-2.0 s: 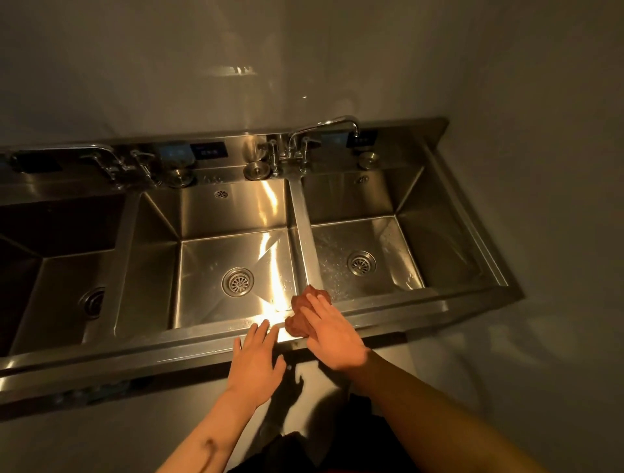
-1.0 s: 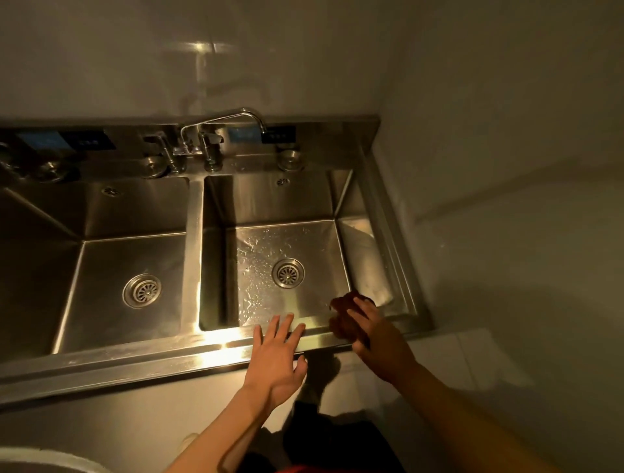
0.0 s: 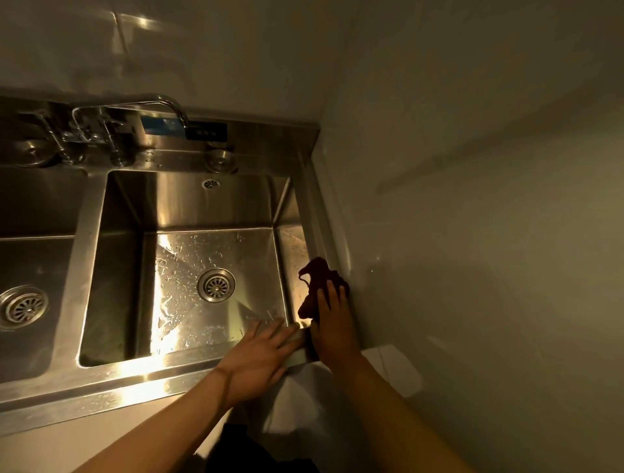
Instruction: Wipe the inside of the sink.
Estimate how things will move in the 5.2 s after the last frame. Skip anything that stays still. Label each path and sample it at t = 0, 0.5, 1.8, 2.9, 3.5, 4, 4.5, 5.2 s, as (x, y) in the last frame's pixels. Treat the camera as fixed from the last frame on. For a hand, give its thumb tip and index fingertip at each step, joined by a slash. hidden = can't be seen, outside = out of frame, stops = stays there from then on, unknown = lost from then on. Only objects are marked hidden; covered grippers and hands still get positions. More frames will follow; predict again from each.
dark reddish-brown cloth: (321, 286) (308, 234) (268, 165) (318, 261) (319, 292) (311, 280) (301, 237) (300, 207)
left hand: (290, 363)/(304, 332) (308, 311)/(315, 285) (311, 283)/(318, 256) (294, 355)/(300, 323) (291, 371)/(294, 334) (289, 346)/(289, 335) (284, 324)/(279, 331) (269, 334)/(275, 327)
right hand: (314, 317)/(322, 285) (303, 259)/(310, 232) (278, 190)/(270, 164) (320, 292)/(318, 262) (321, 302)/(327, 293) (306, 279)/(318, 276) (294, 237)/(304, 242) (296, 215)/(303, 209)

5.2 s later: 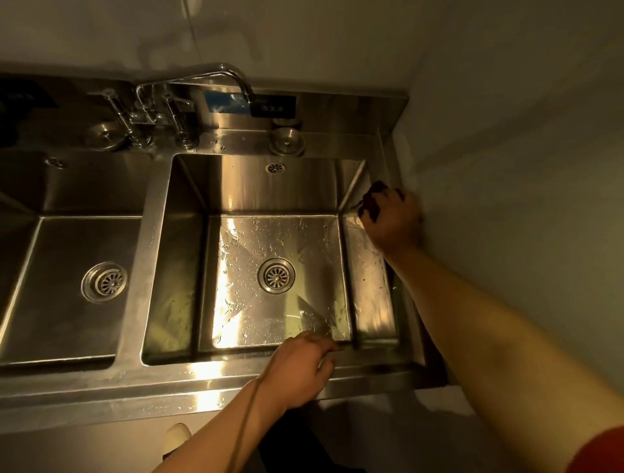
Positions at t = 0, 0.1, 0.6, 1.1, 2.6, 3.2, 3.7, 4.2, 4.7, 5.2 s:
dark reddish-brown cloth: (375, 199) (379, 213) (401, 317) (358, 299) (281, 238) (174, 242) (190, 284) (173, 259) (203, 195) (188, 237)
left hand: (333, 353)/(340, 343) (333, 359)/(339, 346) (320, 365)/(330, 341) (240, 313)/(242, 285) (176, 270)/(155, 225) (156, 253)/(144, 223) stops
right hand: (371, 208)/(379, 200) (374, 225)/(378, 211) (387, 331)/(390, 314) (351, 302)/(357, 292) (276, 239)/(276, 224) (176, 219)/(169, 227) (189, 275)/(190, 275) (172, 237)/(163, 242) (211, 185)/(200, 182) (184, 212)/(184, 220)

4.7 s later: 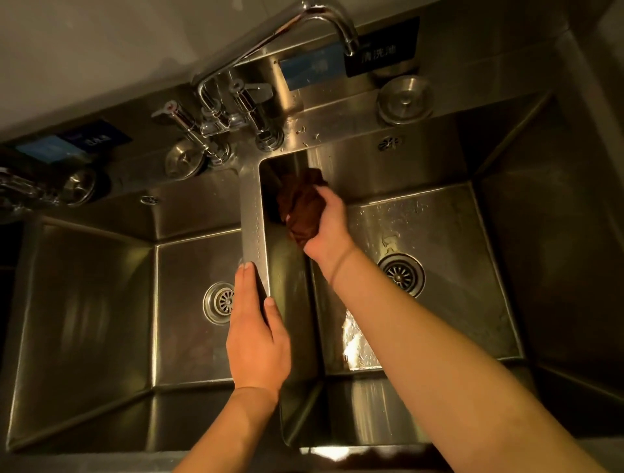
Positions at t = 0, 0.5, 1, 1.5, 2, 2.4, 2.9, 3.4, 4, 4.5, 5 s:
dark reddish-brown cloth: (302, 205) (294, 258) (326, 245) (396, 155) (319, 177) (298, 178) (370, 171) (442, 201) (350, 411) (445, 374) (349, 407)
left hand: (267, 299)/(248, 263) (268, 299)/(247, 263) (269, 298)/(247, 262) (276, 309)/(257, 266) (273, 303)/(254, 262) (276, 303)/(255, 264) (277, 304)/(255, 264) (275, 304)/(256, 263) (275, 303)/(257, 263) (271, 304)/(258, 266) (293, 362)/(293, 320)
right hand: (309, 191)/(295, 189) (284, 230)/(284, 236) (330, 217)/(322, 228) (415, 154)/(400, 149) (318, 182)/(318, 177) (318, 216)/(287, 190) (403, 182)/(376, 179) (451, 228)/(435, 210) (330, 406)/(326, 394) (440, 374)/(451, 379) (345, 416)/(363, 427)

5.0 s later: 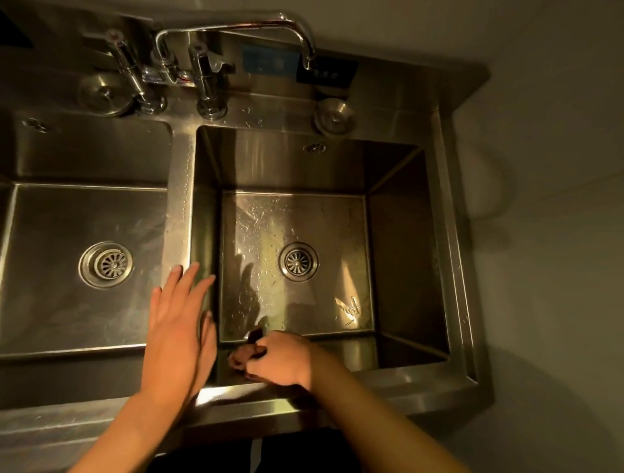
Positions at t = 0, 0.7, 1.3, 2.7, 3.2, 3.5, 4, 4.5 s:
dark reddish-brown cloth: (248, 357) (320, 336) (407, 246) (400, 252) (386, 197) (373, 257) (380, 317) (337, 230)
left hand: (207, 314)/(212, 278) (263, 351)/(260, 316) (378, 365)/(367, 358) (391, 351)/(375, 341) (391, 347)/(373, 335) (388, 348)/(372, 344) (385, 340)/(382, 324) (263, 267)/(258, 233)
right hand: (244, 363)/(256, 372) (319, 341)/(327, 335) (393, 274)/(387, 251) (408, 274)/(403, 259) (388, 221)/(382, 204) (381, 284)/(360, 266) (391, 320)/(388, 309) (342, 228)/(335, 223)

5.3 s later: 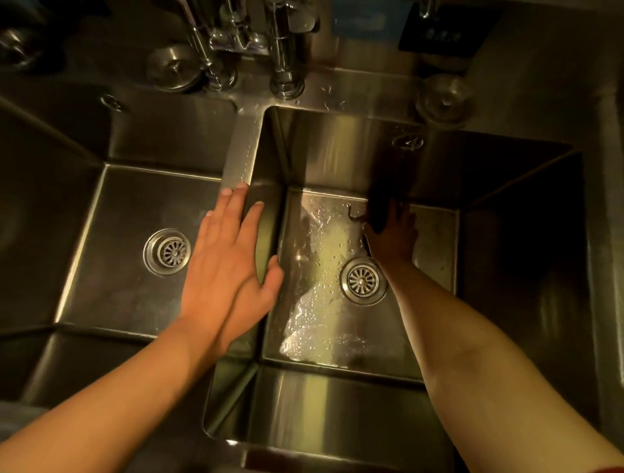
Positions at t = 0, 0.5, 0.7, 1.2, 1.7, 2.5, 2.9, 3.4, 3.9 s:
dark reddish-brown cloth: (383, 210) (284, 255) (290, 317) (321, 219) (294, 296) (315, 212) (414, 253) (318, 347) (316, 239)
left hand: (276, 258)/(256, 204) (273, 256)/(259, 209) (275, 260)/(259, 209) (273, 259)/(261, 216) (273, 260)/(260, 218) stops
right hand: (367, 225)/(395, 202) (280, 278)/(282, 245) (294, 336)/(285, 310) (324, 232)/(318, 211) (287, 333)/(280, 305) (319, 228)/(313, 202) (413, 268)/(421, 242) (335, 353)/(305, 341) (324, 249)/(317, 224)

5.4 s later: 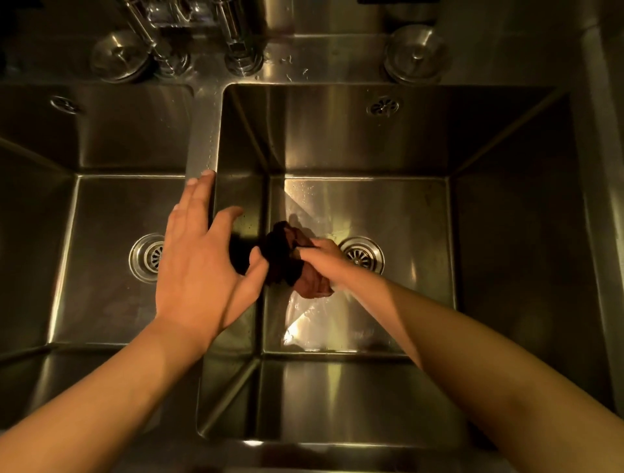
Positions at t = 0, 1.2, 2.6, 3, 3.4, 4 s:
dark reddish-brown cloth: (295, 259) (287, 304) (282, 283) (340, 196) (406, 256) (302, 301)
right hand: (294, 256)/(293, 253) (301, 310)/(290, 307) (296, 289)/(274, 284) (346, 208)/(340, 185) (409, 278)/(403, 249) (304, 318)/(284, 315)

